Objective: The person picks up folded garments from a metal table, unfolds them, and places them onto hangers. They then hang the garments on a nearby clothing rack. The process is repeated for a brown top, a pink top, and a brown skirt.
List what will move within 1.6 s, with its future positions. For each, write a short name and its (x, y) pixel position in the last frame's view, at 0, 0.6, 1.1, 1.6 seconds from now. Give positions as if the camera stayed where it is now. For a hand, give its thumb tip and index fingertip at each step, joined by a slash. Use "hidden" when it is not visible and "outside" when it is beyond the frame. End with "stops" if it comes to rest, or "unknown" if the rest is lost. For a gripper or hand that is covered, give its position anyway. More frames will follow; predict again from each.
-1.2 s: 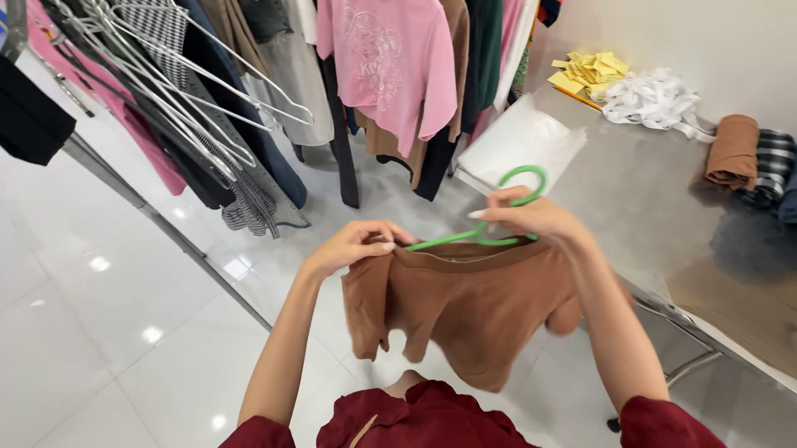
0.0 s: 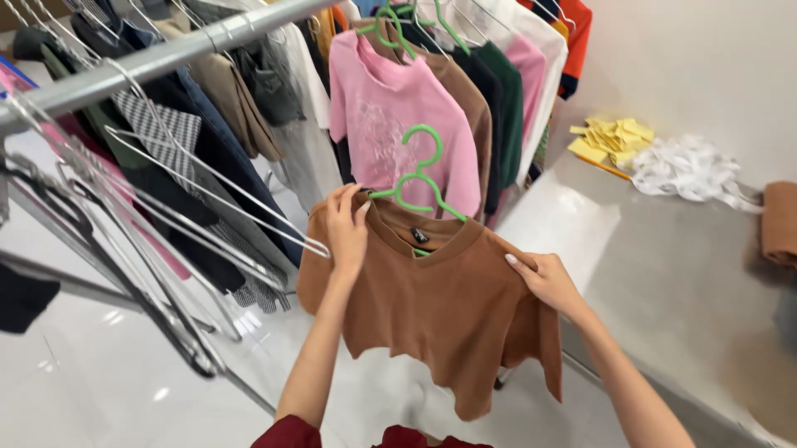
brown short-sleeved top: (433, 299) (381, 150) (387, 151) (388, 175)
green plastic hanger: (417, 180) (365, 11) stops
left hand: (366, 205)/(360, 186) (361, 143)/(360, 137) (372, 148)/(372, 144) (394, 210)/(394, 203)
right hand: (506, 259)/(525, 285) (437, 111)/(447, 138) (428, 122)/(438, 139) (434, 141)/(445, 122)

